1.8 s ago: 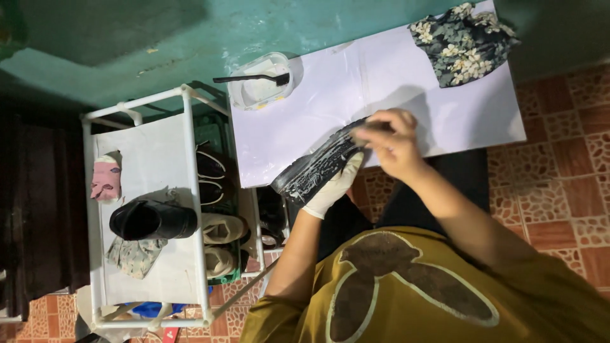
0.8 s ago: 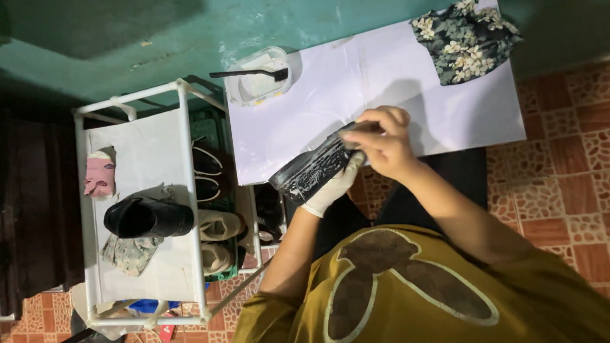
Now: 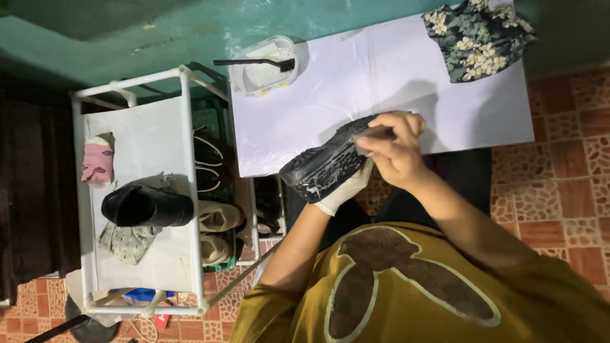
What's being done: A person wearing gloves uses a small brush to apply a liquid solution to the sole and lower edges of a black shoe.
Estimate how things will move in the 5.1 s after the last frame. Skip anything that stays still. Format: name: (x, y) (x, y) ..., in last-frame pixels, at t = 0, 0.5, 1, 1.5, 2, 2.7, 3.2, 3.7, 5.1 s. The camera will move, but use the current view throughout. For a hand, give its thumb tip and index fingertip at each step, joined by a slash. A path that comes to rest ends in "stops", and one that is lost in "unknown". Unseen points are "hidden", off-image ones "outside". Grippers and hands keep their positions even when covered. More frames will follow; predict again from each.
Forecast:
black leather loafer: (331, 160) (319, 157) (323, 153) (316, 155) (321, 144) (325, 141) (329, 134) (340, 132) (342, 129)
small wooden scrub brush: (371, 138) (370, 121) (388, 110) (356, 130) (362, 103) (355, 109) (357, 130) (392, 96) (401, 92)
left hand: (370, 145)/(367, 144) (362, 146)/(356, 144) (363, 148)/(359, 142) (359, 146)/(356, 142) (359, 152)/(361, 144) (326, 169)/(294, 130) (321, 162)/(302, 129) stops
right hand: (370, 141)/(364, 136) (362, 128)/(355, 123) (381, 121)/(375, 108) (349, 137)/(343, 130) (355, 113)/(347, 106) (345, 117)/(341, 111) (341, 139)/(343, 127) (378, 101)/(388, 85) (389, 97)/(398, 83)

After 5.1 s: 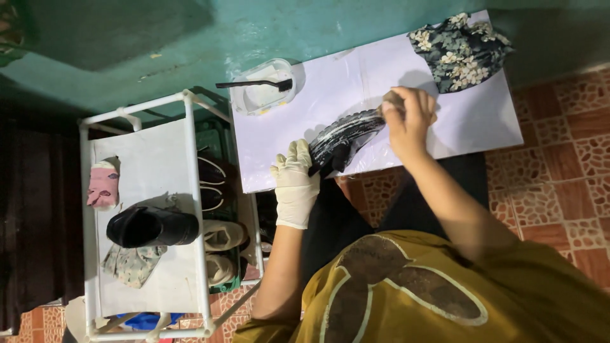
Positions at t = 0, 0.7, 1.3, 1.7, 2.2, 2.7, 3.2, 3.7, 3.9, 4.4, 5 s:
black leather loafer: (339, 140) (340, 140) (330, 147) (327, 152) (345, 153) (365, 147) (368, 143) (373, 142) (376, 142) (368, 151) (366, 149)
small wooden scrub brush: (394, 102) (387, 103) (367, 115) (366, 124) (384, 121) (392, 131) (388, 142) (390, 153) (402, 133) (408, 128) (414, 114)
left hand: (318, 172)/(302, 141) (314, 170)/(301, 139) (314, 184)/(287, 143) (317, 183)/(283, 149) (340, 185)/(308, 142) (361, 176)/(333, 135) (367, 176)/(341, 133) (372, 179)/(348, 130) (371, 186)/(347, 132) (354, 196)/(333, 149) (353, 201)/(330, 158)
right hand: (382, 107)/(390, 94) (387, 110)/(379, 94) (373, 119)/(365, 106) (370, 128)/(364, 116) (384, 121)/(375, 117) (399, 132)/(388, 131) (397, 143)/(384, 141) (399, 146)/(389, 149) (408, 138)/(399, 138) (417, 133)/(405, 131) (421, 120)/(412, 113)

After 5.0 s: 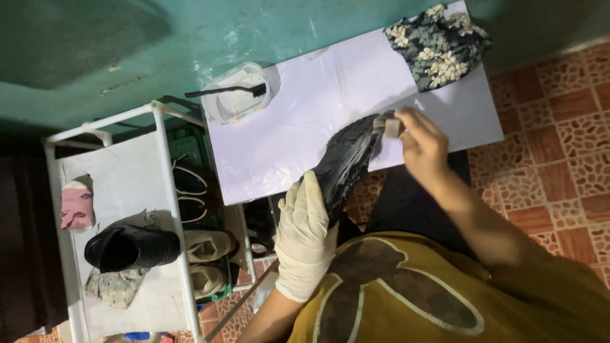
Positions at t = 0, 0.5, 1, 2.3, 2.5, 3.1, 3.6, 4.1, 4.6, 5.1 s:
black leather loafer: (343, 164) (343, 162) (343, 162) (322, 165) (324, 166) (330, 169) (332, 175) (335, 173) (336, 175) (314, 178)
small wooden scrub brush: (391, 125) (393, 128) (393, 132) (356, 155) (360, 148) (363, 173) (367, 172) (372, 163) (376, 145) (350, 160)
left hand: (333, 217)/(305, 178) (306, 210)/(312, 182) (311, 210)/(314, 183) (326, 199)/(269, 164) (334, 196)/(271, 155) (345, 187)/(281, 173) (349, 185)/(289, 174) (358, 195)/(295, 177) (346, 195)/(289, 174) (319, 213)/(270, 185)
right hand: (398, 131)/(389, 124) (400, 135)/(390, 130) (401, 143)/(398, 133) (367, 148)/(358, 140) (372, 145)/(360, 136) (375, 163)/(364, 156) (378, 168)/(368, 160) (383, 157)/(368, 150) (382, 147)/(366, 137) (358, 148)/(342, 141)

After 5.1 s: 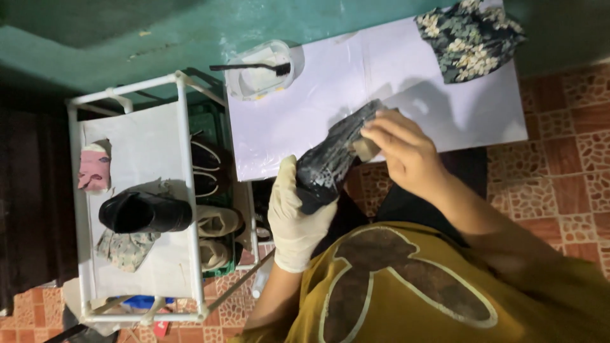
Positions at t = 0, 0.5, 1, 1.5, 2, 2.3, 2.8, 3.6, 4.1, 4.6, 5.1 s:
black leather loafer: (334, 157) (311, 153) (309, 151) (308, 145) (307, 148) (309, 147) (312, 146) (316, 147) stops
small wooden scrub brush: (370, 143) (363, 112) (363, 99) (360, 115) (358, 121) (364, 117) (367, 115) (372, 108) (380, 102) (376, 108) (372, 110)
left hand: (334, 193)/(291, 159) (309, 195)/(266, 172) (299, 181)/(272, 167) (300, 177)/(265, 164) (305, 179)/(268, 165) (306, 180)/(269, 166) (306, 181)/(270, 165) (314, 186)/(270, 163) stops
right hand: (379, 133)/(364, 124) (368, 122)/(362, 103) (368, 110)/(367, 87) (359, 130)/(368, 105) (354, 138)/(363, 110) (360, 134)/(368, 106) (361, 131)/(370, 103) (368, 121)/(378, 92) (371, 115)/(379, 87) (365, 121)/(375, 95) (363, 130)/(372, 104)

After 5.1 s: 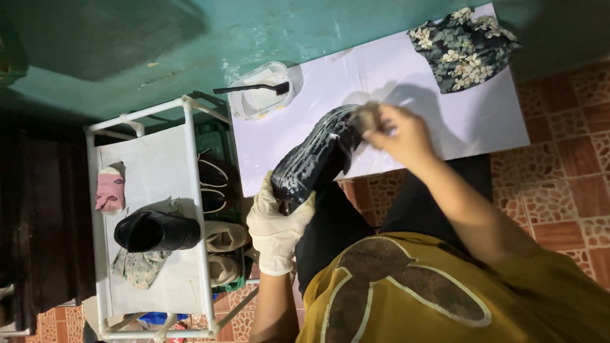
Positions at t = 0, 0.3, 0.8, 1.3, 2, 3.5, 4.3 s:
black leather loafer: (317, 156) (324, 159) (335, 168) (349, 165) (353, 161) (347, 160) (348, 161)
small wooden scrub brush: (369, 120) (385, 111) (368, 145) (381, 161) (388, 149) (377, 164) (387, 134)
left hand: (313, 195)/(272, 174) (317, 200)/(277, 170) (325, 197)/(298, 165) (333, 194)/(319, 156) (338, 195)/(329, 157) (334, 205)/(316, 160) (333, 202)/(316, 158)
right hand: (361, 140)/(369, 114) (374, 131)/(385, 104) (378, 138)/(367, 129) (392, 156)/(378, 142) (390, 158)/(382, 143) (386, 155)/(372, 147) (389, 140)/(380, 128)

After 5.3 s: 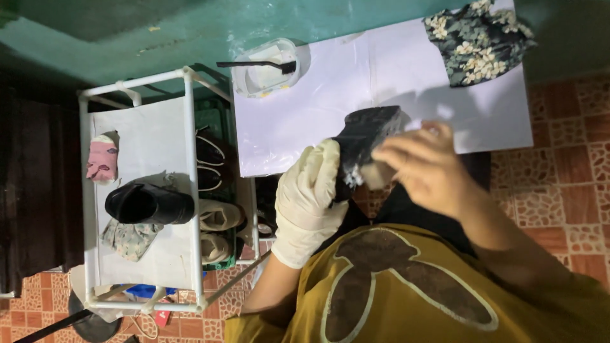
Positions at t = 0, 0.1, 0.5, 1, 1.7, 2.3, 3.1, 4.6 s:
small wooden scrub brush: (381, 168) (397, 130) (400, 148) (404, 143) (405, 144) (403, 138) (395, 151) (388, 150)
left hand: (343, 190)/(338, 145) (346, 183)/(328, 141) (366, 178)/(339, 143) (365, 180)/(348, 144) (364, 182)/(347, 143) (354, 186)/(338, 150) (357, 185)/(336, 142) (361, 179)/(336, 144)
right hand: (388, 162)/(377, 151) (398, 143)/(389, 127) (407, 144)/(402, 127) (408, 147)/(402, 130) (407, 151)/(401, 135) (406, 148)/(400, 131) (406, 148)/(399, 139) (399, 157)/(394, 143)

